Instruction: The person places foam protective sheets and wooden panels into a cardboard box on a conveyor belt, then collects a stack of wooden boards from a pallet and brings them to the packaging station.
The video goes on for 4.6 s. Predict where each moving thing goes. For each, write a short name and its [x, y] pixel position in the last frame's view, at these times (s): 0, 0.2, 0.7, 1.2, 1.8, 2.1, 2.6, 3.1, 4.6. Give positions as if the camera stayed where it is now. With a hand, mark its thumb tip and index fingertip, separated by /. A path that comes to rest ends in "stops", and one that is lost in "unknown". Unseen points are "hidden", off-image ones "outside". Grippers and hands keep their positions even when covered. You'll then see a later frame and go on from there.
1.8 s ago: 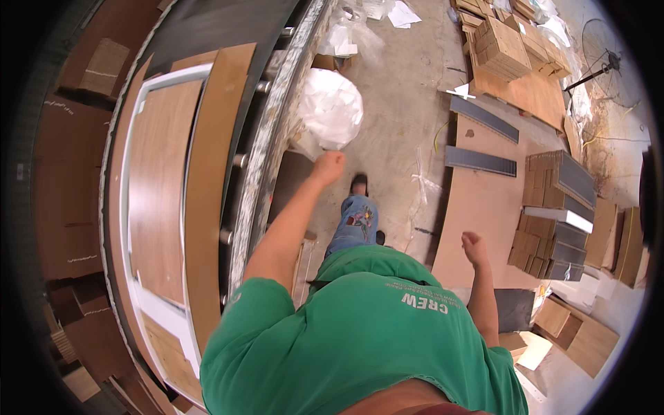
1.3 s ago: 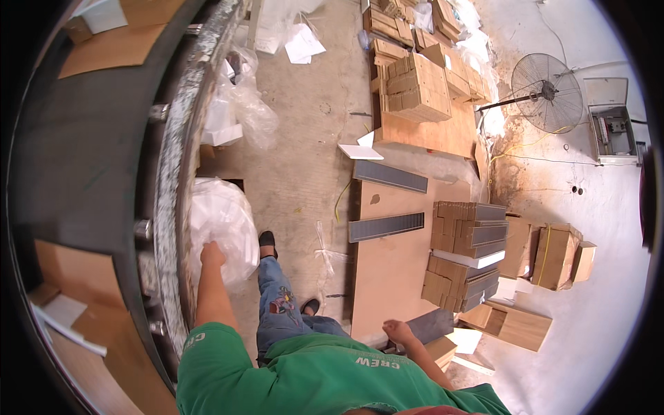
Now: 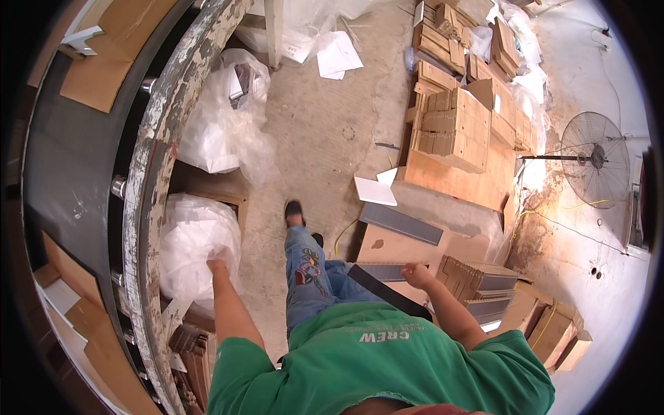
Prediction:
small white foam block: hidden hidden hidden [293, 264] [334, 212] [372, 207] [382, 135] [365, 91] hidden
left hand: [220, 246]/[214, 245] [213, 262]/[204, 259] [191, 296]/[189, 303] [300, 255]/[299, 263] [341, 209]/[339, 214] [375, 200]/[372, 205] [387, 130]/[385, 135] [370, 89]/[362, 89] outside
right hand: [403, 271]/[403, 269] [410, 257]/[410, 254] [400, 164]/[400, 165] [429, 108]/[431, 107] [284, 92]/[279, 94] [262, 93]/[250, 93] [247, 94]/[246, 94] [375, 68]/[370, 81] outside

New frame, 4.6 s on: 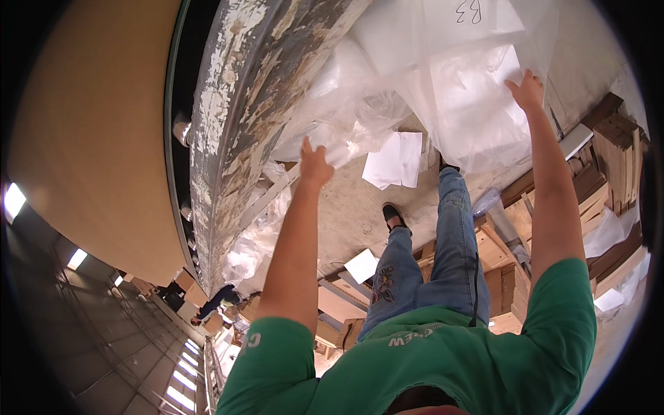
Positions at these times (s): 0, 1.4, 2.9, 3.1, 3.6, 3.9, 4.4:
large white foam sheet: hidden hidden [330, 324] [296, 322] [271, 308] stops
narrow white foam slab: hidden [557, 168] [278, 310] [257, 299] [261, 289] [271, 295] [272, 293]
left hand: [330, 166]/[324, 150] [314, 209]/[303, 195] [328, 316]/[331, 310] [292, 304]/[295, 298] [272, 294]/[273, 290] [271, 295]/[272, 291] [277, 302]/[278, 299]
right hand: [507, 82]/[524, 70] [572, 226]/[572, 222] [267, 300]/[259, 293] [252, 293]/[246, 286] [258, 285]/[255, 281] [272, 294]/[269, 288] [276, 297]/[275, 289]

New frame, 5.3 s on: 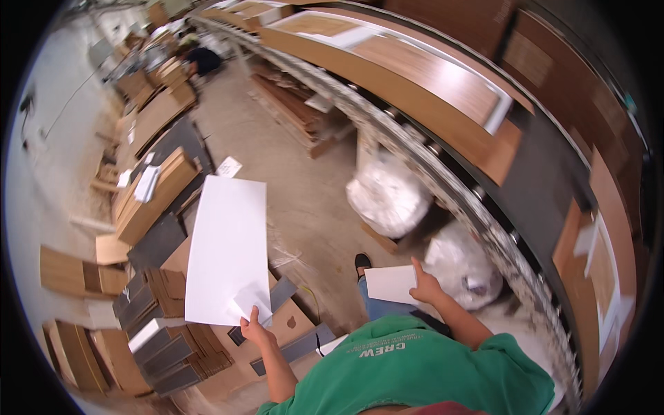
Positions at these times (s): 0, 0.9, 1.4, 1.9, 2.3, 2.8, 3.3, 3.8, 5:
large white foam sheet: [228, 247] [161, 180] [178, 94] [182, 56] [190, 27] [179, 34] [190, 24] outside outside
narrow white foam slab: [392, 284] [248, 130] [229, 97] [203, 50] [204, 21] [241, 1] [249, 7] [250, 6] outside
small white foam block: [249, 305] [188, 216] [180, 120] [181, 82] [187, 53] [177, 54] [181, 37] [198, 18] [230, 6]
small white foam block: hidden hidden [188, 118] [187, 78] [192, 49] [181, 53] [185, 38] [201, 20] hidden
left hand: [254, 308]/[249, 307] [187, 208]/[184, 211] [179, 113]/[181, 117] [182, 75]/[182, 79] [185, 49]/[185, 50] [177, 50]/[177, 53] [181, 34]/[182, 37] [197, 17]/[199, 18] [226, 5]/[230, 5]
right hand: [413, 289]/[414, 259] [289, 133]/[288, 133] [263, 92]/[259, 95] [222, 44]/[222, 49] [206, 37]/[207, 39] outside/[253, 0] [258, 7]/[262, 8] [257, 8]/[258, 10] [223, 6]/[231, 0]

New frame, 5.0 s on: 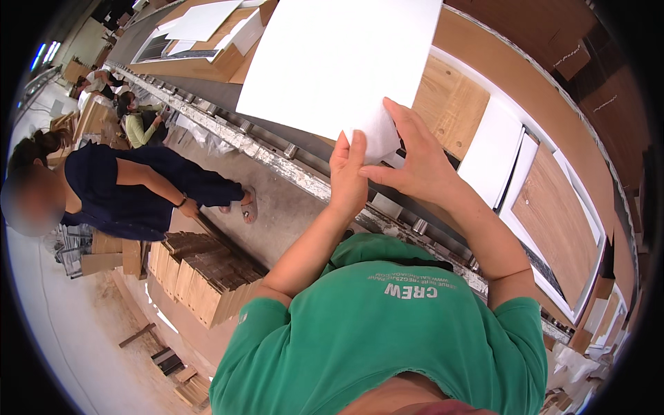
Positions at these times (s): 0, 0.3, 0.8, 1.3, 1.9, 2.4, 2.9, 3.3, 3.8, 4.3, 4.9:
large white foam sheet: [340, 57] [333, 65] [333, 60] [335, 71] [329, 61] [305, 63] [300, 68] [328, 70] [453, 114] [518, 169] [428, 95]
small white foam block: [371, 130] [379, 129] [448, 160] [450, 166] hidden hidden hidden hidden [468, 175] stops
small white foam block: hidden hidden [370, 128] [374, 125] [388, 125] [408, 143] [410, 150] [415, 148] [435, 159] stops
left hand: [356, 134]/[366, 121] [364, 137]/[372, 124] [350, 104]/[362, 108] [351, 105]/[363, 112] [377, 118]/[369, 109] [337, 105]/[329, 94] [322, 113]/[316, 103] [341, 123]/[333, 109] [331, 121]/[317, 97] [409, 110]/[407, 89] [395, 118]/[396, 112]
right hand: [372, 171]/[391, 104] [393, 160]/[394, 107] [455, 181]/[452, 146] [457, 186]/[459, 164] [388, 142]/[398, 112] [422, 165]/[427, 149] [435, 169]/[434, 163] [434, 169]/[441, 160] [516, 183]/[515, 178] [573, 252]/[575, 245] [543, 199]/[537, 187]

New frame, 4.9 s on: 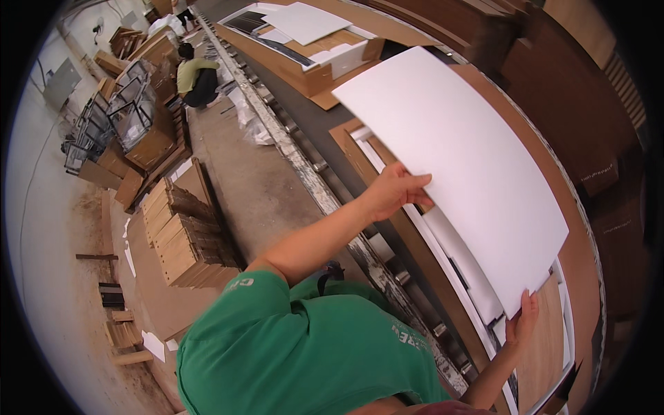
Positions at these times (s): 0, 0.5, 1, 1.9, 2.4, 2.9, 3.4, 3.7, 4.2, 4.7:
large white foam sheet: [462, 166] [331, 109] [397, 148] outside outside outside hidden hidden hidden hidden
left hand: [427, 174]/[430, 169] [287, 130]/[294, 124] [291, 145]/[308, 133] outside outside outside outside unknown
right hand: [527, 293]/[526, 282] [411, 210]/[416, 201] [402, 265]/[402, 257] outside outside outside unknown

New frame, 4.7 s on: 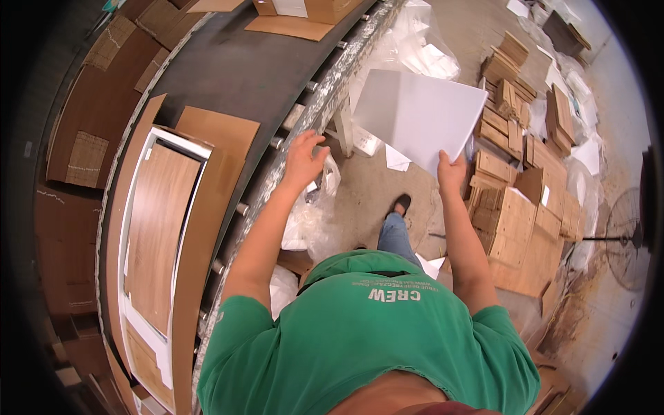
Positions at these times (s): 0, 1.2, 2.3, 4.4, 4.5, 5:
large white foam sheet: [420, 116] [398, 66] hidden hidden hidden hidden
bunch of wooden boards with holes: hidden hidden hidden [485, 170] [487, 167] [508, 152]
left hand: [324, 151]/[319, 139] [317, 143]/[302, 123] [448, 68]/[448, 62] [488, 165]/[483, 160] [491, 164]/[484, 158] [507, 146]/[502, 148]
right hand: [441, 152]/[446, 149] [394, 68]/[391, 73] [515, 208]/[516, 212] [478, 173]/[471, 177] [481, 169]/[473, 171] [503, 157]/[499, 155]

